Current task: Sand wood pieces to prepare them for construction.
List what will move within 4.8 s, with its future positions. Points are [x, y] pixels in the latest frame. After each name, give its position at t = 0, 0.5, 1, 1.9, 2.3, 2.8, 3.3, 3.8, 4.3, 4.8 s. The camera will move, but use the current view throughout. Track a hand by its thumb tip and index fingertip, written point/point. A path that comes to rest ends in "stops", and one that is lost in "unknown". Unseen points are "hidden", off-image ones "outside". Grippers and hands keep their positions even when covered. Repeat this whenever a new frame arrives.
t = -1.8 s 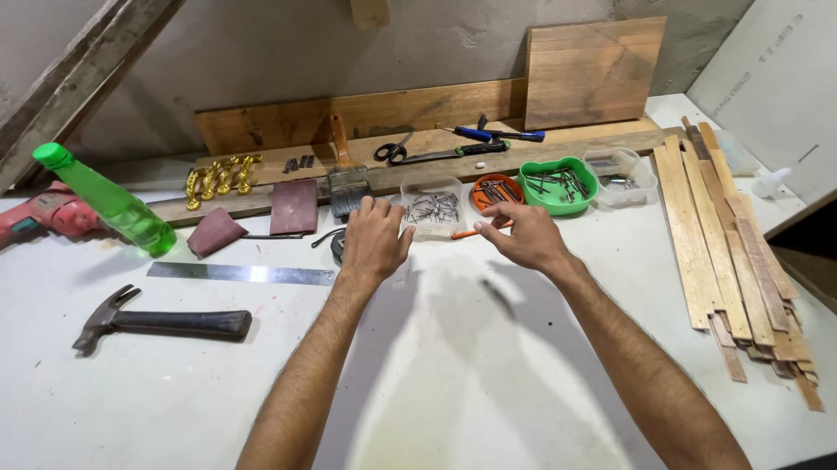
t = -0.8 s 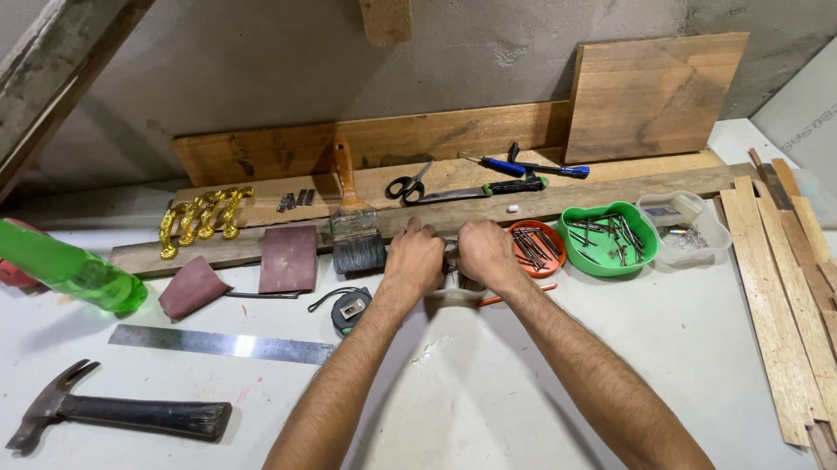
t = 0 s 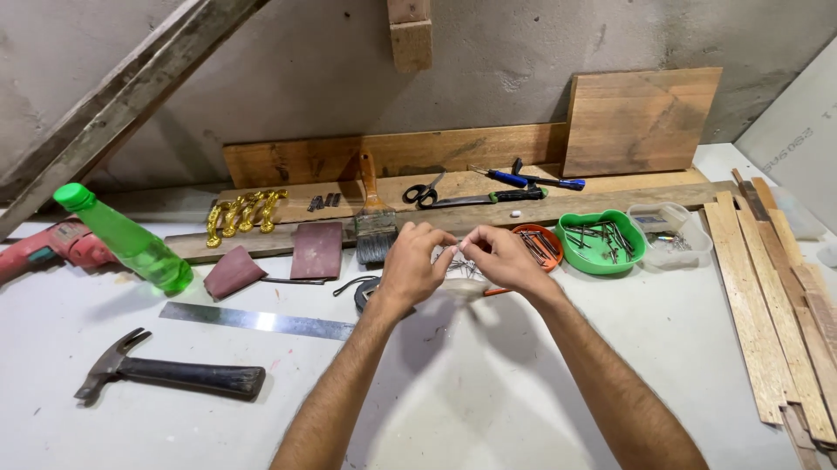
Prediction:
small metal nail: [459, 244] [450, 285] [408, 346] [358, 341] [404, 306] [463, 293] hidden hidden hidden hidden
left hand: [455, 251]/[451, 245] [437, 302]/[439, 282] [399, 358]/[389, 341] [352, 353]/[339, 338] [395, 309]/[389, 299] [454, 297]/[448, 289] [455, 295]/[447, 272] [481, 264]/[471, 237] [560, 192]/[557, 167] [578, 192]/[577, 141]
right hand: [463, 246]/[466, 250] [469, 284]/[463, 303] [434, 338]/[423, 341] [369, 334]/[363, 333] [417, 301]/[414, 301] [468, 292]/[473, 287] [477, 293]/[485, 279] [517, 275]/[526, 257] [594, 204]/[603, 192] [655, 158]/[669, 149]

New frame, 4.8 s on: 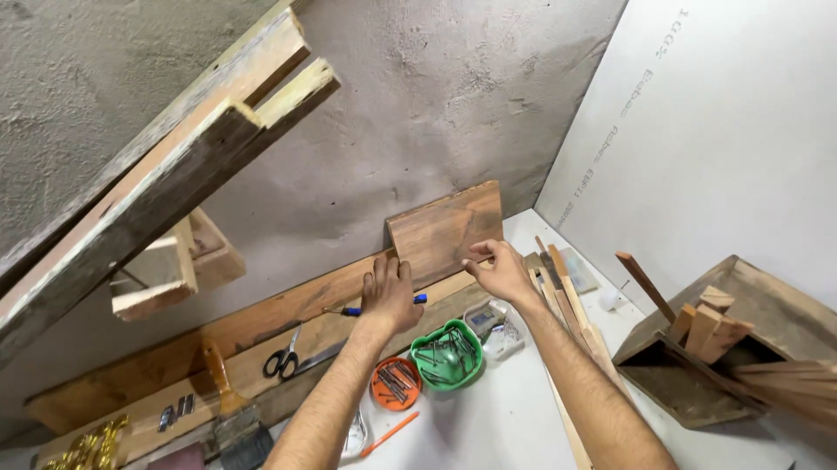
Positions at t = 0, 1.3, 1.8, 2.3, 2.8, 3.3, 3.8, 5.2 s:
rectangular wooden board: [447, 232] [464, 231] [452, 239] [394, 334] [344, 420] outside outside outside
left hand: [417, 310]/[402, 266] [449, 235]/[437, 226] [431, 254]/[417, 244] [340, 330]/[278, 303] [258, 428]/[246, 419] outside outside outside
right hand: [464, 264]/[475, 249] [481, 225]/[477, 211] [474, 240]/[467, 221] [411, 315]/[413, 292] [351, 390]/[346, 355] outside outside outside

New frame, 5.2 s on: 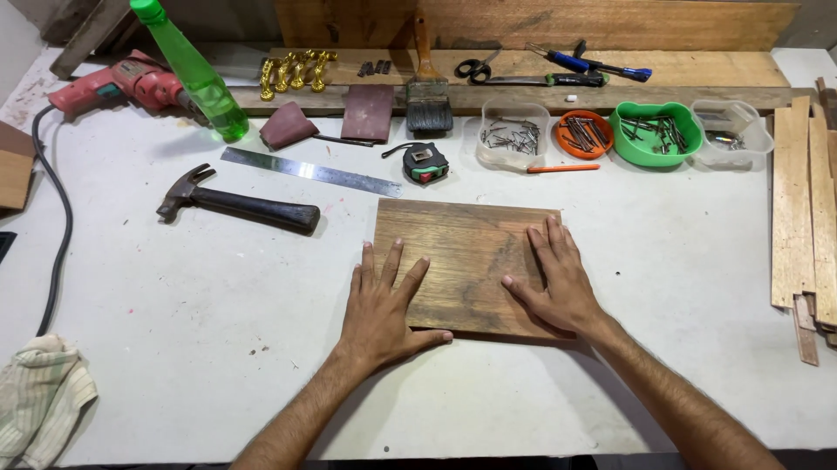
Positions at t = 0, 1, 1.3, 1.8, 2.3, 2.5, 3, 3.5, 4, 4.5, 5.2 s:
rectangular wooden board: [471, 269] [453, 242] [460, 244] stops
thin light wooden strip: [782, 205] [782, 205] [782, 205] [782, 205] [782, 200] [801, 203] outside [748, 93] [520, 87] [396, 184] [449, 247]
left hand: [450, 343]/[424, 261] [525, 286]/[496, 233] [624, 258]/[627, 210] [740, 247]/[756, 220] [741, 260]/[775, 236] [729, 251]/[778, 233] [758, 213]/[835, 194] [656, 135]/[737, 100] [525, 168]/[582, 128] [347, 185]/[360, 154] [416, 248]/[409, 240]
right hand: [508, 282]/[534, 228] [540, 270]/[550, 234] [684, 263]/[699, 241] [810, 262]/[824, 258] [760, 275]/[789, 265] [768, 270]/[790, 263] [803, 252]/outside [744, 223]/[771, 207] [604, 216]/[616, 192] [529, 247]/[522, 226] [545, 252]/[546, 242]

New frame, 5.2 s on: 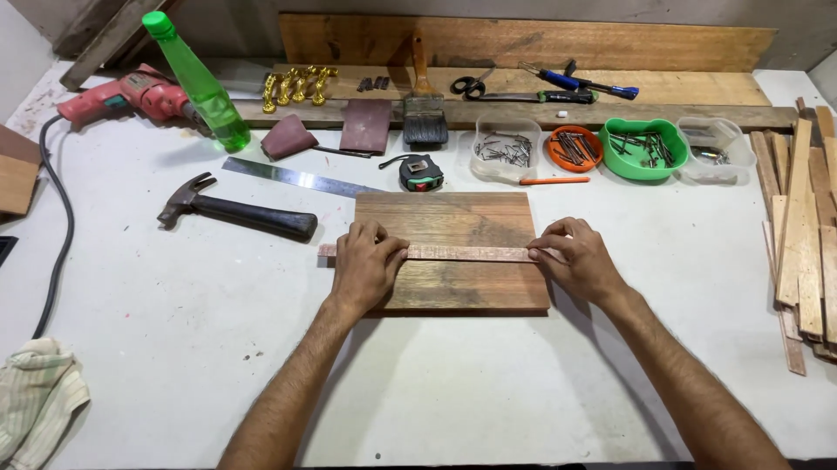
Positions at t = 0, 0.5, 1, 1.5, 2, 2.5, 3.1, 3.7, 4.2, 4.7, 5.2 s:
black and green tape measure: [420, 172] [420, 172] [420, 172] [420, 172] [417, 174] [427, 167] [489, 218] [382, 247] [366, 226] [360, 227] [450, 232]
left hand: [407, 255]/[402, 248] [404, 255]/[399, 246] [404, 253]/[400, 248] [397, 243]/[390, 233] [393, 190]/[388, 162] [402, 179]/[392, 150] [470, 235]/[469, 238] [366, 251]/[367, 251] [337, 235]/[343, 235] [354, 235]/[346, 245] [316, 235]/[313, 244]
right hand: [530, 258]/[532, 248] [501, 260]/[497, 248] [497, 261]/[495, 250] [412, 281]/[418, 233] [420, 192]/[444, 148] [417, 184]/[439, 158] [497, 228]/[481, 190] [365, 259]/[369, 243] [368, 227]/[362, 211] [349, 235]/[348, 218] [434, 229]/[434, 234]

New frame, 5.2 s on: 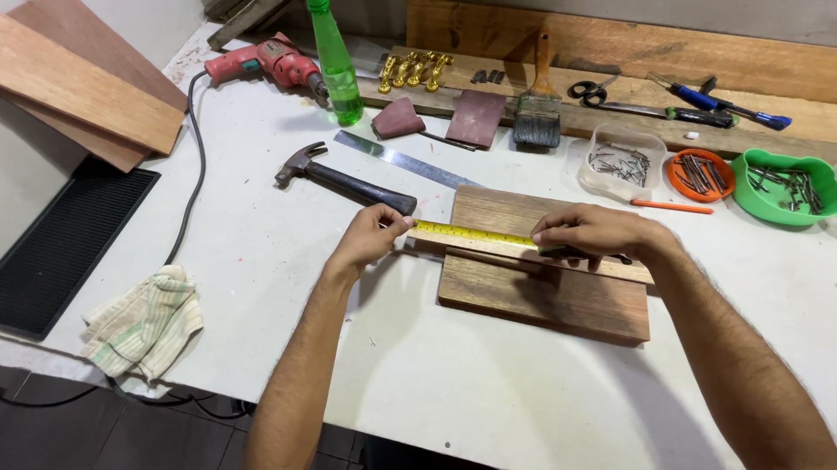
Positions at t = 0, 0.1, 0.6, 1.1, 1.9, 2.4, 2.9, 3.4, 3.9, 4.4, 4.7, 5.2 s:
thin light wooden strip: [523, 253] [529, 257] [519, 262] [528, 258] [545, 261] [537, 263] [535, 260] [519, 257] stops
black and green tape measure: [560, 248] [561, 256] [566, 263] [580, 261] [670, 274] [744, 296] [744, 292] [680, 254] [509, 236] [475, 189] [488, 156] [496, 174]
left hand: [412, 220]/[406, 228] [417, 226]/[407, 233] [419, 234]/[411, 236] [478, 225]/[465, 227] [544, 250]/[524, 252] [537, 254]/[514, 254] [533, 255]/[512, 255] [531, 230]/[516, 227] [485, 246]/[485, 229] [446, 191]/[447, 177] [464, 156]/[461, 139] [477, 165]/[476, 156]
right hand: [539, 239]/[533, 244] [542, 247]/[538, 248] [549, 254]/[543, 254] [567, 255]/[552, 251] [657, 269]/[652, 270] [734, 290]/[723, 288] [736, 289]/[726, 285] [662, 247]/[663, 245] [485, 259]/[501, 239] [459, 223]/[465, 175] [468, 186]/[475, 137] [477, 189]/[497, 153]

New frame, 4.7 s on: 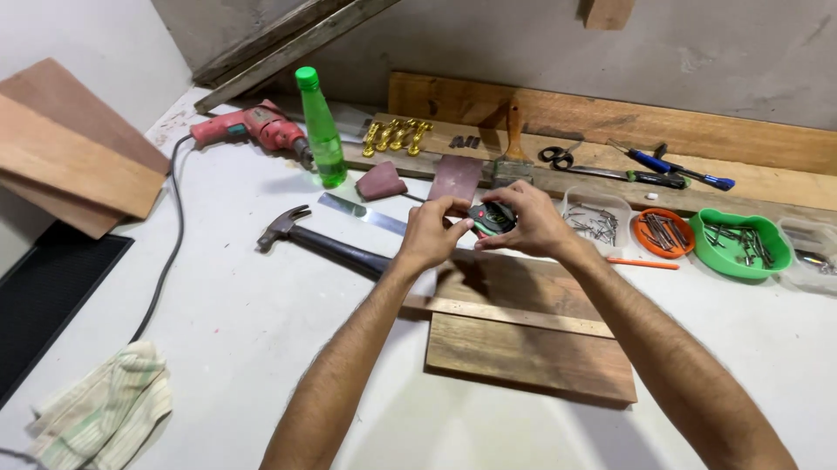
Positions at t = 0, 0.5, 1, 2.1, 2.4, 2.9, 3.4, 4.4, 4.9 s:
thin light wooden strip: [517, 316] [517, 316] [517, 316] [576, 292] [568, 289] [534, 325] [527, 326] [502, 321] [502, 321]
left hand: [472, 221]/[468, 204] [480, 225]/[478, 217] [485, 242]/[475, 229] [521, 295]/[522, 298] [510, 290]/[517, 291] [509, 318]/[500, 311] [504, 305]/[492, 296] [375, 195]/[365, 176] [407, 180]/[397, 167]
right hand: [478, 249]/[481, 202] [482, 249]/[497, 213] [528, 255]/[539, 234] [644, 306]/[659, 313] [629, 304]/[643, 300] [592, 335]/[589, 328] [576, 327]/[579, 320] [433, 187]/[439, 167] [461, 174]/[475, 161]

